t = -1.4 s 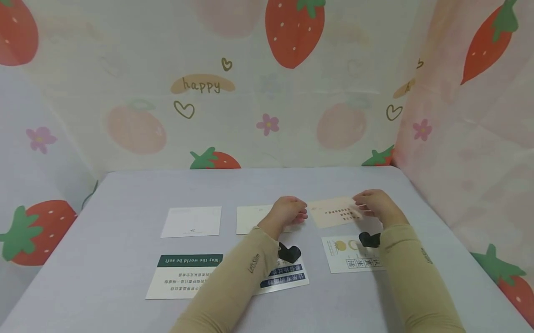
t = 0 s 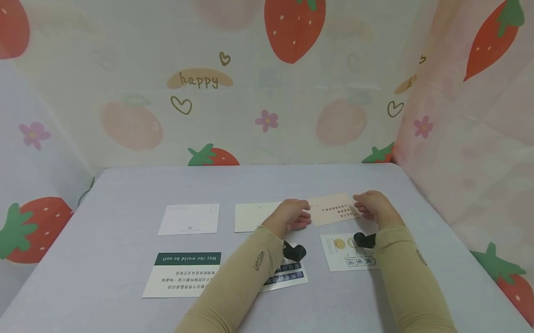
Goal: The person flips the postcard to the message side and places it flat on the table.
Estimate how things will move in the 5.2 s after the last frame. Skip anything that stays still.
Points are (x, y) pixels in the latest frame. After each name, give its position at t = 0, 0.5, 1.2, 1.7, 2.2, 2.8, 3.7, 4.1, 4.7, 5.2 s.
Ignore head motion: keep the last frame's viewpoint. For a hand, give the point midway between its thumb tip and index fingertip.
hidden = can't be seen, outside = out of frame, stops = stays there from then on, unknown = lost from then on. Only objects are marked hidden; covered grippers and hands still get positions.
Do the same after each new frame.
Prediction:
pink postcard with red text and white back: (334, 210) (333, 209) (334, 209) (334, 208) (335, 206) (335, 201) (336, 196) (338, 199) (335, 205) (336, 203)

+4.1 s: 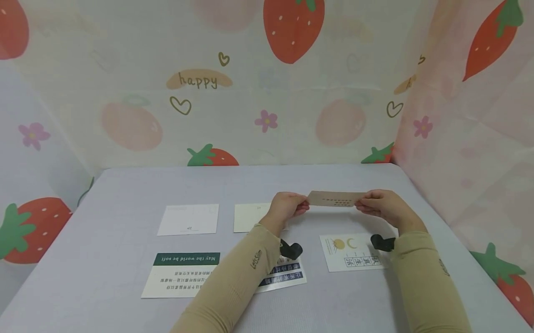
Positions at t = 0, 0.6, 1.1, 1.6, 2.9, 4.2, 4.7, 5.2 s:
pink postcard with red text and white back: (337, 199) (335, 205) (335, 204) (335, 204) (333, 207) (334, 216) stops
left hand: (302, 197) (301, 199) (303, 200) (303, 199) (303, 209) (304, 215) stops

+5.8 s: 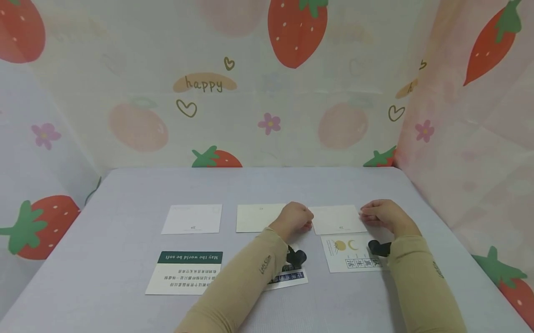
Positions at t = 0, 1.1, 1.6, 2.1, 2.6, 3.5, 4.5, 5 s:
white postcard with gold sun and moon: (353, 253) (353, 253) (353, 253) (353, 253) (353, 253) (353, 251) (352, 248) (350, 241)
left hand: (306, 214) (313, 227) (312, 229) (315, 231) (315, 232) (316, 236) (318, 246) (316, 241)
right hand: (352, 207) (360, 216) (369, 224) (368, 228) (366, 227) (364, 233) (364, 231) (364, 228)

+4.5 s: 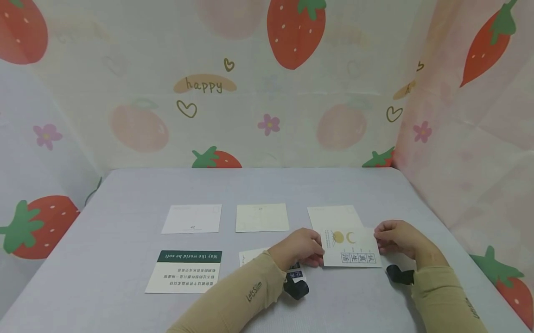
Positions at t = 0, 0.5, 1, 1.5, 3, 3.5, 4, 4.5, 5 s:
white postcard with gold sun and moon: (350, 248) (349, 240) (348, 237) (347, 231) (342, 230) (345, 230) (342, 229) (342, 230) (345, 235)
left hand: (317, 246) (315, 241) (314, 235) (312, 229) (309, 224) (310, 222) (307, 221) (306, 216) (308, 226)

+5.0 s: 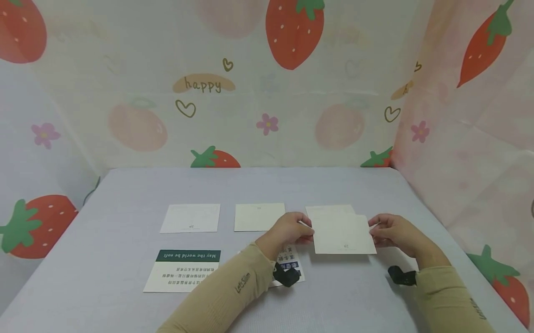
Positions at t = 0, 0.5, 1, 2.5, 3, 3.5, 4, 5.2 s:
white postcard with gold sun and moon: (343, 234) (345, 244) (346, 251) (352, 260) (339, 262) stops
left hand: (307, 226) (310, 237) (312, 242) (311, 239) (304, 232) (282, 227) (257, 229) (229, 238)
right hand: (358, 225) (359, 232) (360, 240) (364, 244) (359, 233) (343, 223) (332, 217) (308, 229)

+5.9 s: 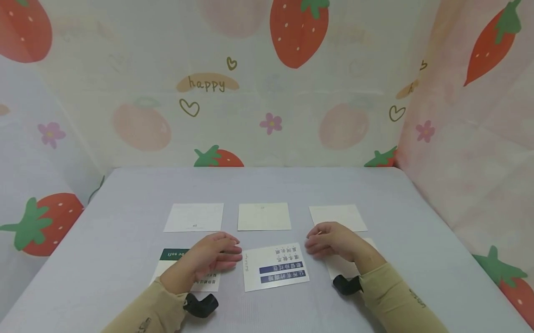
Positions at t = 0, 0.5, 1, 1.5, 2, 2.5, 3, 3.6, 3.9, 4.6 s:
white postcard with blue text stripes: (275, 266) (278, 267) (280, 265) (280, 267) (279, 269) (280, 269) (277, 260) (274, 257) (271, 253) (269, 247)
left hand: (237, 236) (239, 236) (240, 235) (240, 235) (240, 236) (242, 238) (245, 244) (244, 248) (242, 246) (241, 241)
right hand: (302, 236) (299, 234) (299, 233) (297, 237) (298, 241) (298, 241) (298, 236) (295, 231) (293, 229) (293, 234)

